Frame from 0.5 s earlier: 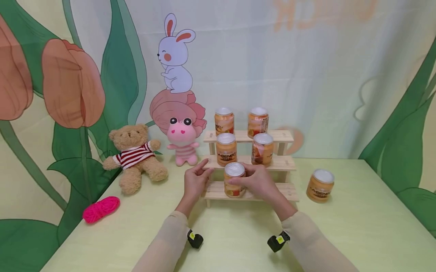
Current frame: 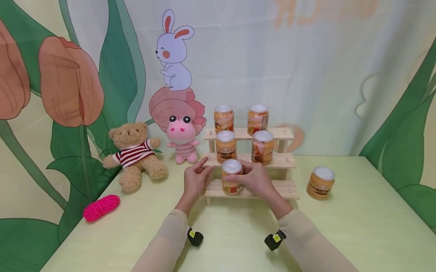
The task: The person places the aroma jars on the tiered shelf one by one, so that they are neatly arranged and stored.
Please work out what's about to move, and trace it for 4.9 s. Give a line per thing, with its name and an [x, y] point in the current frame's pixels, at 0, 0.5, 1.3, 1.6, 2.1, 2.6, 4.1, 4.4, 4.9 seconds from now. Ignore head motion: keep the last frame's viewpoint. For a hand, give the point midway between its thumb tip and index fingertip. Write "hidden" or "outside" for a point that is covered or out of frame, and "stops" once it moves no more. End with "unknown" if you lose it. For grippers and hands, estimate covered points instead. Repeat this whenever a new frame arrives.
orange aroma jar: [320, 183] [320, 183] [320, 183] [320, 183] [320, 183] [320, 178] [296, 171] [283, 174] [275, 178]
right hand: [228, 167] [230, 167] [295, 150] [311, 151] [308, 165] [310, 166] [286, 160] [275, 165] [266, 167]

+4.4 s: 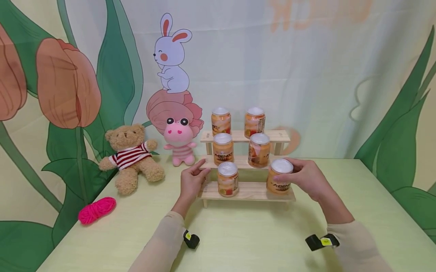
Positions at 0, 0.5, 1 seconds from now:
orange aroma jar: [279, 176] [271, 180] [270, 180]
right hand: [271, 167] [262, 169] [263, 168]

